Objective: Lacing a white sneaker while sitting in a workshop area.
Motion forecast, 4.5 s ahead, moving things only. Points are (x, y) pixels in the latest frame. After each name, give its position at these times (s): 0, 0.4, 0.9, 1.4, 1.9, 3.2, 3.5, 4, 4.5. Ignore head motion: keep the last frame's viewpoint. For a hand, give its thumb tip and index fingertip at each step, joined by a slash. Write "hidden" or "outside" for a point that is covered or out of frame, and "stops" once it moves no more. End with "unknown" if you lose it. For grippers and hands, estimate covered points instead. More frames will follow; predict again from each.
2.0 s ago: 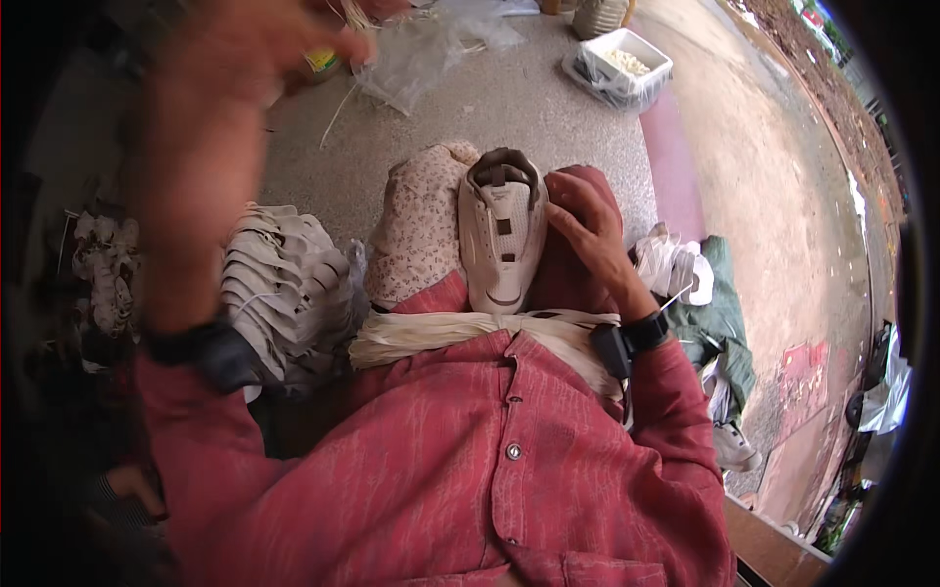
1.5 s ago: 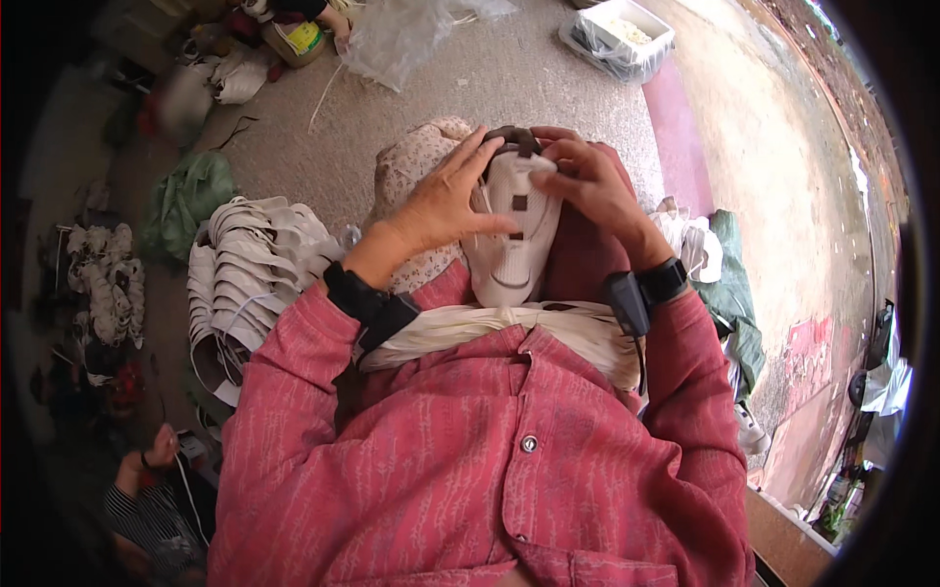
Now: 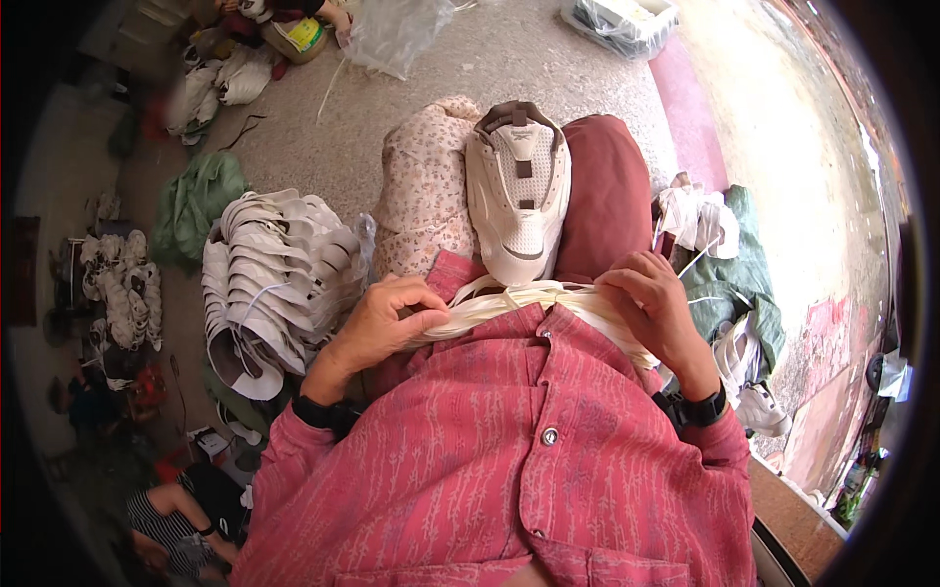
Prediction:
flat white shoelace: (566, 286) (569, 269) (584, 254) (590, 297) (593, 208) (525, 279) (523, 277) (527, 269) (512, 264)
left hand: (442, 317)/(442, 311) (451, 296)/(455, 273) (557, 277)/(559, 266) (583, 294)/(573, 286) (372, 263)/(379, 296) (189, 174)/(202, 159) (424, 82)/(432, 82) (498, 88)/(510, 100) (451, 105)/(465, 97)
right hand: (612, 293)/(608, 286) (619, 263)/(618, 262) (617, 238)/(612, 243) (586, 321)/(585, 296) (780, 209)/(772, 198) (833, 273)/(836, 258) (666, 101)/(663, 91) (527, 82)/(522, 85) (579, 123)/(575, 119)

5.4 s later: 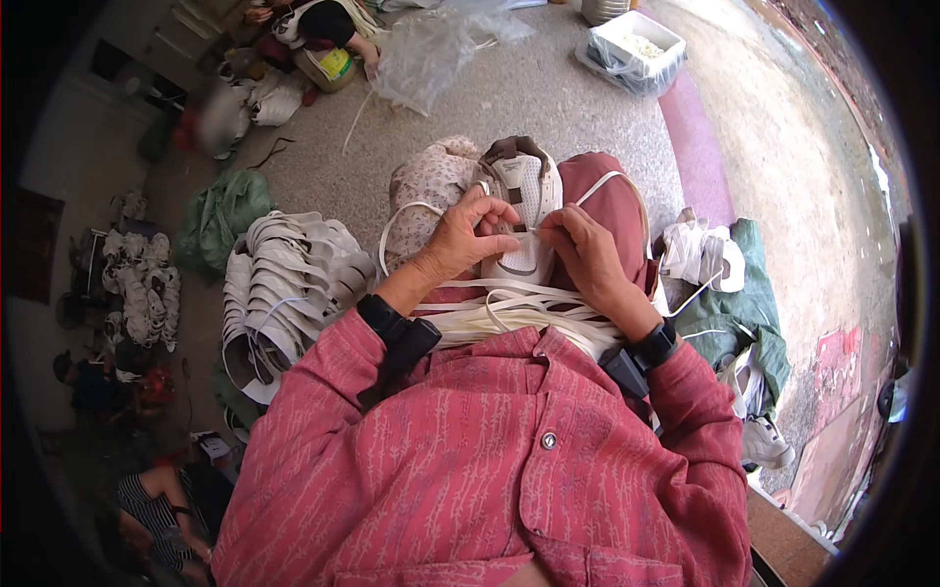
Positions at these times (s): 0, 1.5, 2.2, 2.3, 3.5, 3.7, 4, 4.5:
flat white shoelace: (507, 285) (517, 289) (515, 290) (515, 290) (491, 289) (492, 285) (514, 229) (502, 230)
left hand: (518, 247)/(513, 224) (523, 250)/(521, 231) (519, 251)/(512, 222) (519, 252)/(513, 221) (459, 224)/(453, 223) (421, 224)/(418, 217) (506, 238)/(505, 222) (452, 225)/(451, 221)
right hand: (549, 235)/(550, 228) (553, 243)/(549, 233) (549, 242)/(548, 231) (548, 242)/(547, 232) (543, 243)/(549, 226) (545, 244)/(555, 229) (527, 240)/(528, 220) (538, 238)/(537, 227)

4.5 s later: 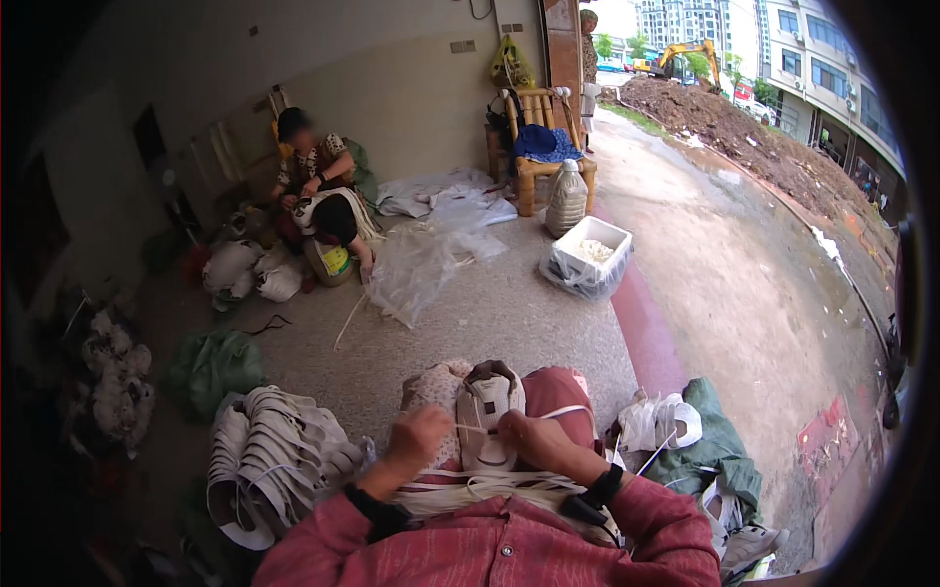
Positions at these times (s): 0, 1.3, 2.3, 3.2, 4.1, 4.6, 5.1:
flat white shoelace: (479, 430) (496, 429) (498, 430) (493, 423) (475, 414) (508, 431) (509, 430)
left hand: (439, 426)/(439, 422) (279, 411)/(282, 408) (209, 448)/(214, 443) (433, 387)/(436, 387) (475, 415)/(479, 414) (501, 422)/(502, 417) (505, 418)/(505, 422)
right hand: (508, 435)/(507, 427) (768, 420)/(765, 414) (731, 468)/(729, 463) (741, 393)/(733, 379) (679, 512)/(677, 536) (530, 427)/(528, 425) (525, 434)/(525, 436)

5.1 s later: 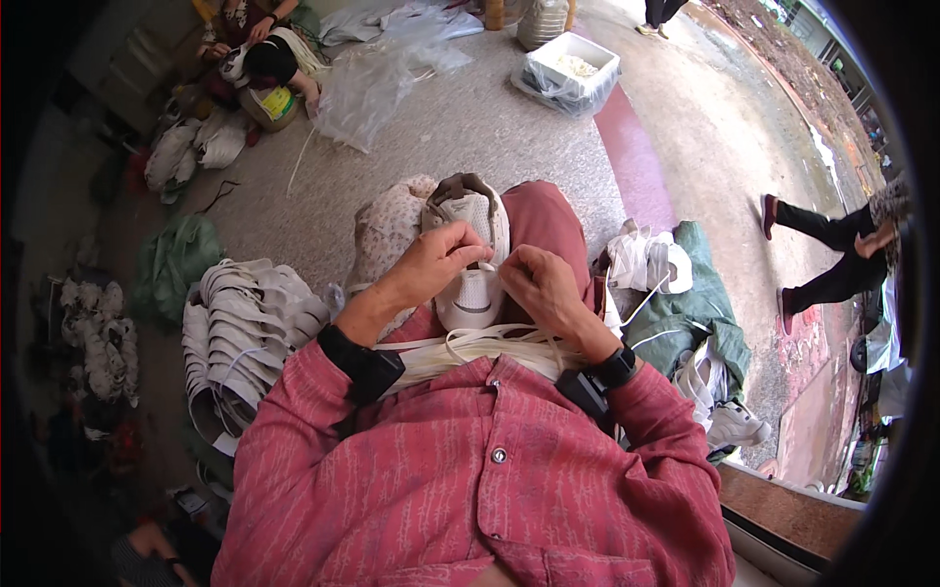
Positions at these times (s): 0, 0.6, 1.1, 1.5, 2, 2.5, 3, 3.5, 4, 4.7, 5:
flat white shoelace: (486, 267) (482, 268) (480, 268) (486, 262) (482, 274) (482, 266) (479, 266) (488, 268) (489, 270) (460, 269) (459, 269)
right hand: (507, 271)/(507, 273) (499, 272)/(499, 272) (497, 271)/(500, 268) (499, 260)/(500, 261) (501, 272)/(504, 268) (504, 276)/(507, 274) (494, 267)/(499, 252) (495, 272)/(491, 248) (496, 267)/(500, 248) (480, 259)/(472, 255) (477, 242)/(466, 221)

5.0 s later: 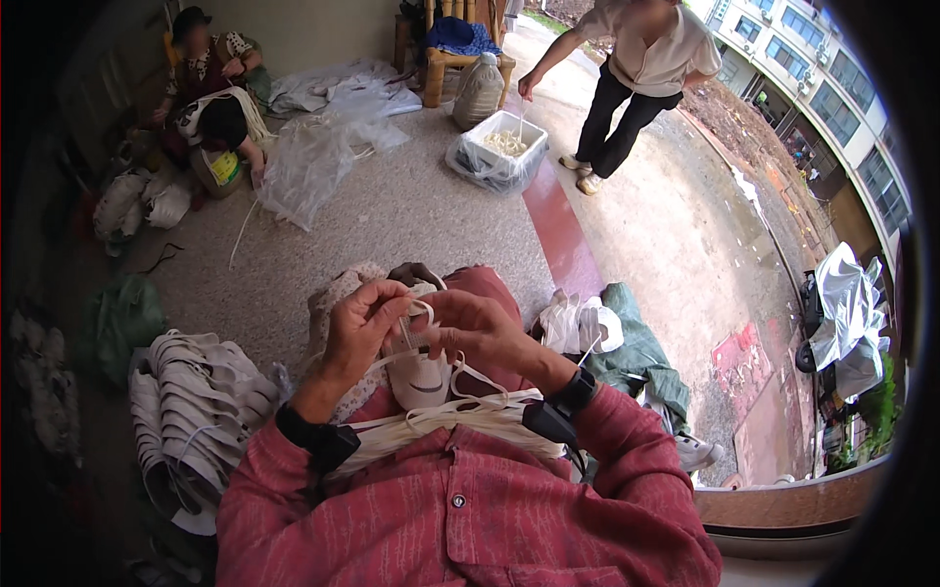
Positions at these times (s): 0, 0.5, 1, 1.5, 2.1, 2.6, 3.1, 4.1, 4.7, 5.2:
flat white shoelace: (417, 351) (432, 346) (452, 330) (463, 327) (442, 343) (439, 340) (437, 344) (420, 347) (425, 347) (428, 345)
left hand: (405, 302)/(410, 300) (412, 322)/(417, 314) (455, 357)/(454, 350) (393, 330)/(396, 331) (405, 354)/(395, 352) (406, 348)/(402, 352) (399, 340)/(395, 341) (405, 360)/(399, 344) (401, 353)/(393, 347) (399, 353)/(398, 346)
right hand: (434, 326)/(422, 307) (465, 285)/(445, 287) (570, 176)/(549, 175) (616, 240)/(607, 233) (583, 294)/(572, 293) (585, 296)/(574, 297) (540, 302)/(537, 297) (422, 337)/(416, 341) (423, 340)/(411, 347) (416, 338)/(417, 340)

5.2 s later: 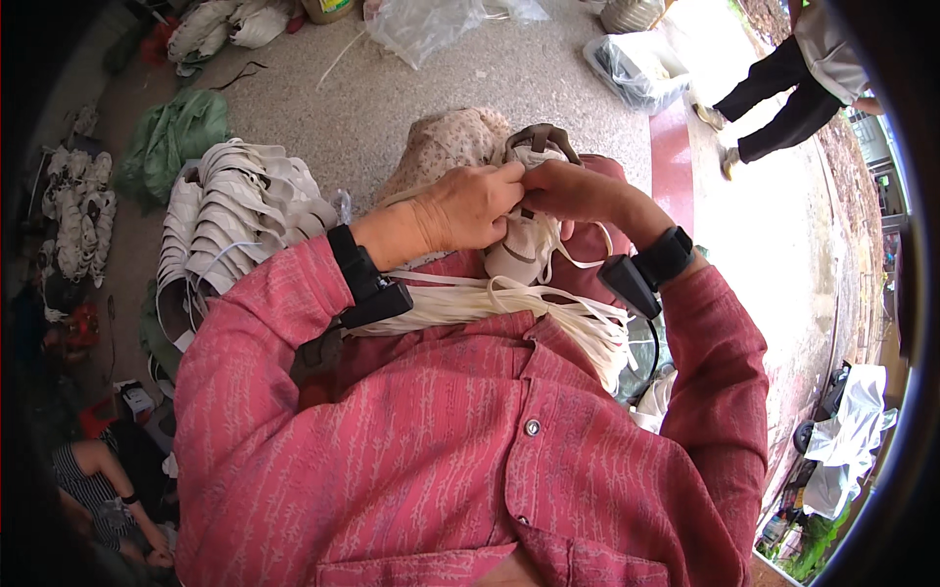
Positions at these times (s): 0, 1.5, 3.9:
white sneaker with brown trim: (529, 214) (551, 200) (545, 207)
flat white shoelace: (535, 217) (559, 222) (590, 223)
left hand: (502, 214)/(504, 205) (581, 78)/(600, 92) (575, 210)/(583, 194)
right hand: (524, 205)/(521, 208) (607, 78)/(602, 71) unknown

